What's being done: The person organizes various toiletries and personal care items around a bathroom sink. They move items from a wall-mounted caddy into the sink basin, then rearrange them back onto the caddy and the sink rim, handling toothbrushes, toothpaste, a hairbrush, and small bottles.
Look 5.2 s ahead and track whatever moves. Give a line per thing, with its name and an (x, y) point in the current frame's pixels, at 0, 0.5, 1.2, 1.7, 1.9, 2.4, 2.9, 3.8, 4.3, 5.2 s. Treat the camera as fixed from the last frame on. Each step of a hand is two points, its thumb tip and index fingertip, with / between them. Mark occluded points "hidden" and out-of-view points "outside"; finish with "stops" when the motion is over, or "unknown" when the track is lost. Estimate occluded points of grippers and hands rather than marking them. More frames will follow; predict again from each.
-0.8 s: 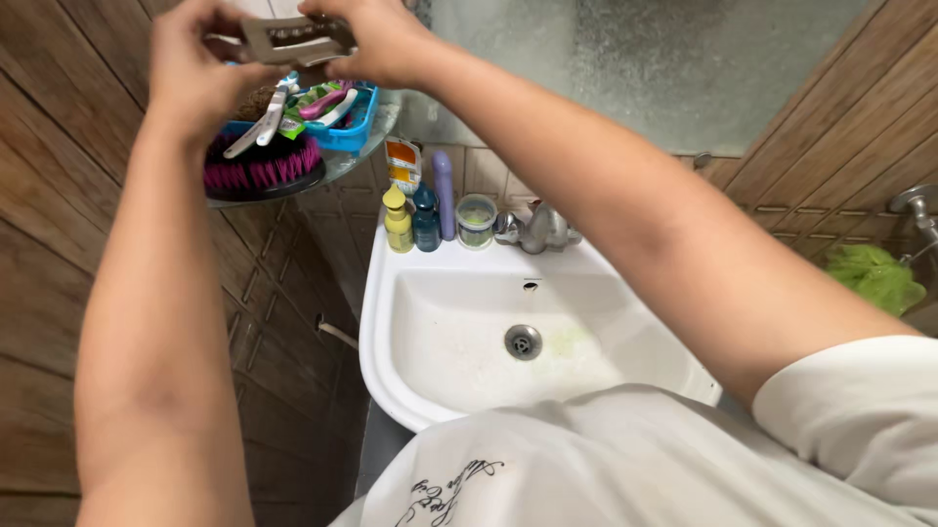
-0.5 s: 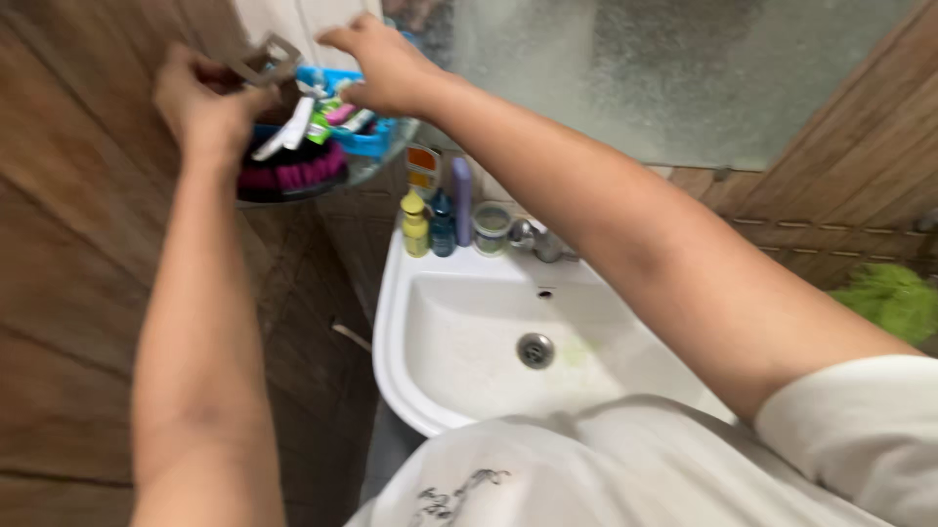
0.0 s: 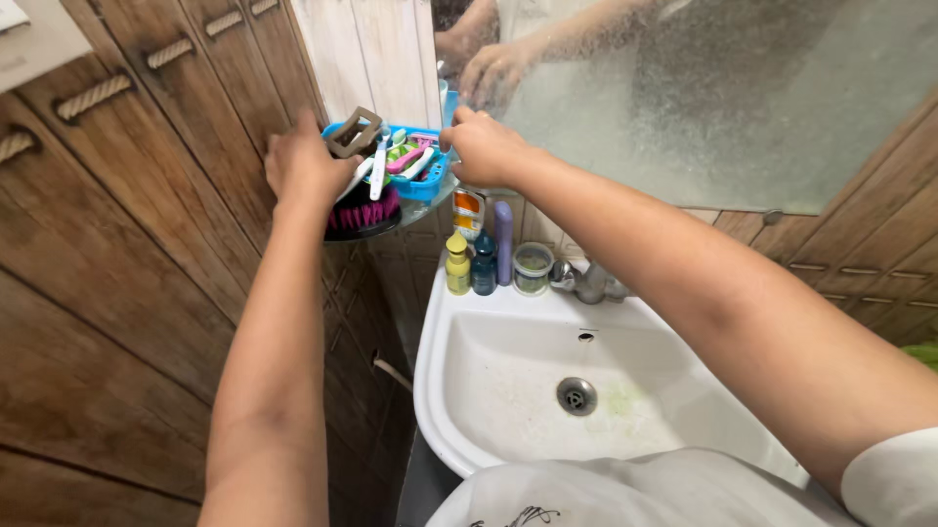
yellow pump bottle: (457, 266) (457, 266) (457, 266) (457, 266) (457, 266) (457, 266) (457, 266) (457, 266) (455, 273) (454, 320)
dark teal pump bottle: (484, 266) (484, 266) (484, 266) (484, 266) (484, 266) (484, 266) (484, 266) (484, 266) (478, 277) (548, 422)
lavender tube: (503, 242) (503, 242) (503, 242) (503, 242) (503, 242) (503, 242) (503, 242) (503, 242) (499, 255) (496, 319)
orange and white tube: (467, 214) (467, 214) (467, 214) (467, 214) (467, 214) (467, 214) (467, 214) (467, 214) (463, 222) (486, 329)
left hand: (359, 162)/(315, 134) (362, 143)/(320, 125) (547, 336)/(540, 323) (542, 379)/(536, 371) (545, 379)/(536, 379) (547, 303)/(547, 293) (506, 226)/(456, 171) (451, 263)/(446, 248) (466, 244)/(432, 235) (510, 322)/(477, 296)
right hand: (461, 171)/(446, 152) (481, 182)/(465, 168) (567, 357)/(567, 335) (609, 417)/(604, 398) (580, 395)/(588, 404) (593, 315)/(581, 301) (536, 240)/(522, 181) (516, 262)/(505, 201) (493, 251)/(485, 208) (510, 322)/(482, 301)

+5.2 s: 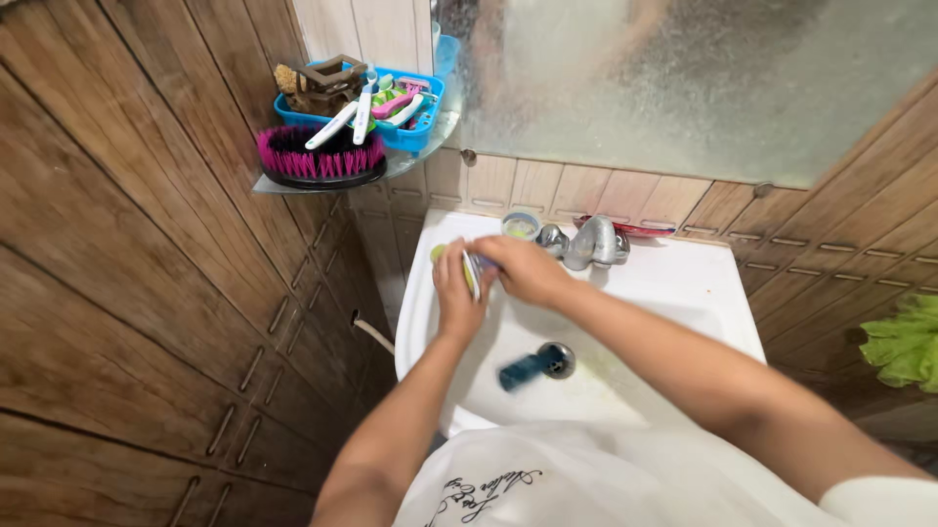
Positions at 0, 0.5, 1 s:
yellow pump bottle: (441, 258) (587, 355) (587, 355)
lavender tube: (482, 265) (517, 332) (542, 373)
orange and white tube: (471, 275) (505, 356) (531, 402)
left hand: (495, 270)/(463, 242) (526, 363)/(512, 329) (518, 411)/(527, 377)
right hand: (495, 269)/(469, 246) (535, 366)/(517, 347) (548, 409)/(536, 384)

